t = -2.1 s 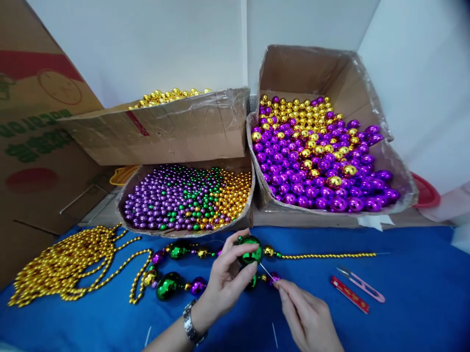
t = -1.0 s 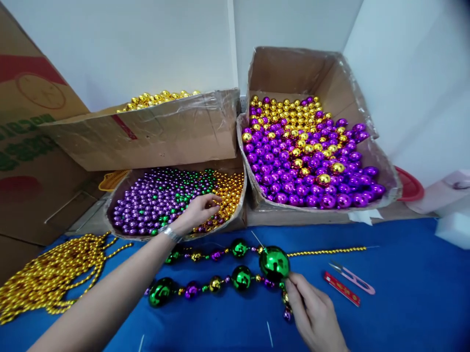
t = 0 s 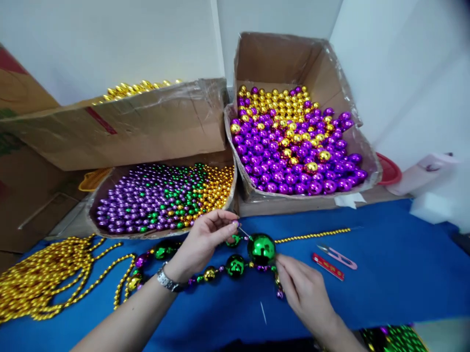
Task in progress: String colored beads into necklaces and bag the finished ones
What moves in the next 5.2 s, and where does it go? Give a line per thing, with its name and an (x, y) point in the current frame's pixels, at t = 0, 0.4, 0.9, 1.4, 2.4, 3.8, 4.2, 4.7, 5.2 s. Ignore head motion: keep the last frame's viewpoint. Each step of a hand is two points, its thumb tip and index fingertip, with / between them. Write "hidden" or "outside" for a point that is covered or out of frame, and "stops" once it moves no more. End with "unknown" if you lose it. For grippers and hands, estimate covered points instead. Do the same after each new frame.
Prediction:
purple, green and gold bead necklace: (211, 271) (211, 271) (211, 271) (211, 271) (217, 267) (223, 257) (231, 254) (239, 253) (236, 254)
large green bead: (261, 250) (296, 249) (309, 264) (315, 264) (311, 261) (301, 268) (288, 273) stops
long beading needle: (254, 242) (269, 242) (290, 240) (314, 239) (357, 225) (340, 226) (379, 237) (367, 228) (327, 256)
small light purple bead: (239, 225) (279, 233) hidden hidden hidden (308, 269) (313, 260) (323, 255) hidden
left hand: (238, 226)/(238, 220) (279, 232)/(280, 228) (307, 254)/(309, 256) (334, 242)/(335, 243) (284, 273)/(289, 262) (312, 280)/(314, 272) (319, 268)/(322, 261) (331, 264)/(332, 257) (314, 240)/(314, 236)
right hand: (282, 267)/(271, 262) (314, 261)/(305, 258) (319, 269)/(310, 264) (325, 265)/(313, 256) (350, 252)/(338, 247) (330, 256)/(319, 249) (334, 254)/(326, 251) (331, 251)/(324, 254) (311, 248)/(306, 228)

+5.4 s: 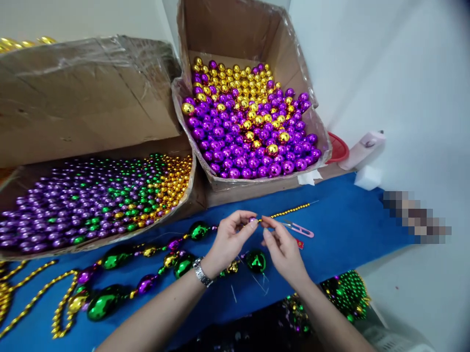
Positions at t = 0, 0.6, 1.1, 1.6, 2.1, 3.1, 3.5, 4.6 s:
purple, green and gold bead necklace: (171, 261) (144, 269) stops
long beading needle: (275, 245) (252, 269) (252, 255) (235, 235) (234, 239) (243, 223) (245, 219) (237, 219)
small gold bead: hidden hidden hidden (204, 209) (208, 214) (253, 238) (255, 238) (249, 234)
left hand: (257, 223)/(257, 218) (153, 194)/(153, 187) (182, 187)/(184, 185) (203, 208)/(208, 203) (206, 212)/(205, 210) (225, 167)/(222, 157) (217, 158)/(223, 154) (207, 184)/(214, 182)
right hand: (268, 232)/(262, 219) (257, 287)/(261, 290) (264, 276)/(258, 276) (258, 263)/(250, 259) (257, 263)/(248, 258) (263, 253)/(255, 249) (263, 250)/(255, 245) (257, 244)/(249, 240)

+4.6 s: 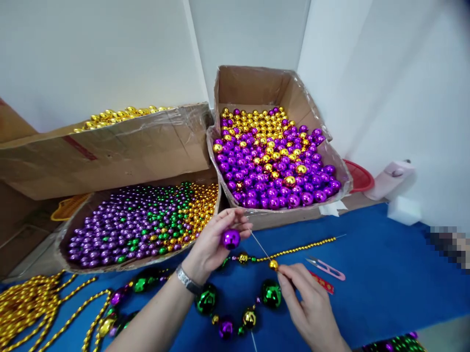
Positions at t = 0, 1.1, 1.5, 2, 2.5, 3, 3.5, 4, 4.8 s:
long beading needle: (261, 247) (259, 273) (251, 278) (251, 280) (251, 280) (252, 283) (245, 289) (238, 268) (244, 262)
small gold bead: (273, 265) (272, 290) (270, 294) (269, 295) (269, 296) (264, 293) (253, 294) (260, 289) (264, 281)
large purple bead: (231, 239) (231, 270) (222, 263) (225, 265) (220, 259) (229, 271) (233, 281) (249, 279) (253, 270)
left hand: (236, 212)/(242, 210) (241, 280)/(238, 261) (227, 267)/(228, 249) (234, 273)/(229, 251) (217, 256)/(228, 250) (235, 275)/(238, 262) (236, 293)/(240, 269) (182, 217)/(183, 218) (221, 239)/(227, 236)
right hand: (282, 277)/(274, 272) (283, 302)/(273, 294) (284, 308)/(271, 296) (283, 309)/(270, 297) (282, 309)/(270, 297) (281, 305)/(268, 295) (268, 304)/(257, 297) (271, 302)/(264, 294) (277, 294)/(268, 289)

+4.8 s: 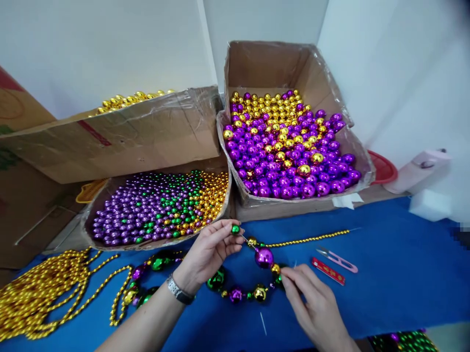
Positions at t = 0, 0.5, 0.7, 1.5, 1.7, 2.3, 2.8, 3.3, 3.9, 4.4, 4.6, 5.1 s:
purple, green and gold bead necklace: (209, 274) (209, 274) (209, 274) (207, 267) (212, 265) (240, 260) (243, 257) (231, 257) (226, 262) (227, 259) (226, 261) (225, 263)
large green bead: (279, 281) (279, 281) (279, 281) (279, 281) (279, 281) (287, 272) (294, 266) (283, 258) (284, 268) (288, 268) (283, 269) (282, 264)
long beading needle: (256, 249) (266, 259) (267, 261) hidden hidden (392, 248) (400, 255) (406, 257) (420, 259) stops
small gold bead: (275, 269) (287, 277) (290, 280) hidden hidden hidden hidden hidden hidden hidden hidden hidden
large purple bead: (264, 258) (274, 268) (277, 271) (308, 284) (307, 280) (302, 269) (314, 259) (296, 244) (302, 249) (307, 255) (302, 253) (287, 248)
small green bead: (236, 230) (248, 241) (251, 244) hidden hidden hidden hidden hidden hidden hidden hidden hidden
left hand: (233, 227)/(239, 224) (243, 238)/(248, 236) (250, 241)/(256, 240) (324, 266)/(327, 274) (334, 270)/(337, 278) (329, 253)/(326, 265) (326, 242)/(326, 252) (305, 220)/(304, 229) (321, 255)/(308, 265) (310, 230)/(302, 239) (310, 236)/(304, 249) (301, 235)/(304, 235)
right hand: (288, 282)/(279, 277) (297, 288)/(287, 281) (303, 292)/(291, 285) (328, 288)/(318, 272) (337, 270)/(330, 260) (429, 238)/(417, 245) (353, 224)/(353, 218) (349, 238)/(326, 223) (311, 218)/(298, 214) (275, 222)/(268, 217) (311, 234)/(300, 222) (340, 272)/(339, 285)

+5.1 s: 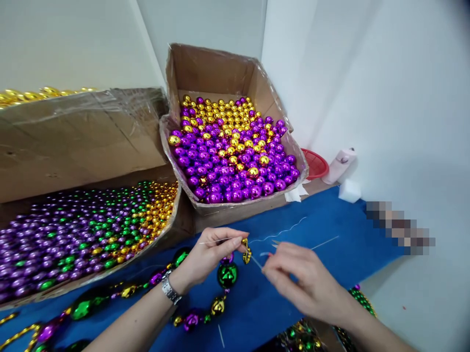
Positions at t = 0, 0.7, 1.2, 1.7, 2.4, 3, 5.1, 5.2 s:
purple, green and gold bead necklace: (165, 291) (163, 290) (164, 289) (160, 295) (160, 292) (159, 293) hidden outside
large green bead: (228, 275) hidden hidden hidden (239, 260) (236, 261) (175, 256) (197, 254)
large purple bead: (228, 258) (232, 260) (235, 261) (235, 256) (236, 249) (238, 251) (162, 237) (182, 247)
small green bead: hidden hidden hidden hidden hidden hidden (173, 219) (189, 238)
left hand: (243, 242)/(248, 240) (236, 257)/(257, 242) (243, 246)/(247, 234) (239, 263)/(257, 249) (211, 258)/(217, 260) (215, 232)/(219, 246) (72, 153)/(58, 208) (126, 198)/(110, 238)
right hand: (270, 272)/(270, 284) (245, 251)/(238, 256) (248, 285)/(252, 290) (241, 260)/(232, 266) (254, 254)/(251, 265) (291, 225)/(291, 229) (226, 199)/(264, 218) (230, 226)/(257, 232)

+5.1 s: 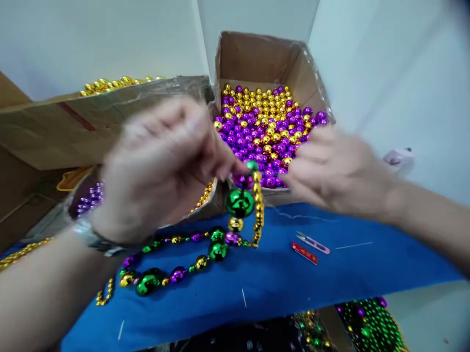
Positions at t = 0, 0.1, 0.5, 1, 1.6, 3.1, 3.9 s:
large green bead: (239, 203) (251, 209) (274, 216) (279, 226) (285, 236) (262, 216) (272, 224)
large purple bead: (243, 180) (247, 197) (270, 204) (293, 230) (279, 228) hidden (262, 223)
small green bead: (252, 168) (252, 191) hidden hidden hidden hidden hidden
left hand: (195, 108)/(202, 139) (223, 147)/(215, 171) (270, 213)/(269, 226) (279, 236)/(279, 247) (274, 233)/(269, 243) (268, 220)/(260, 232) (261, 228)/(263, 237)
right hand: (289, 162)/(320, 184) (279, 192)/(301, 203) (289, 208)/(302, 216) (278, 252)/(276, 249) (277, 248)/(274, 251) (273, 227)/(260, 216) (269, 230)/(263, 224)

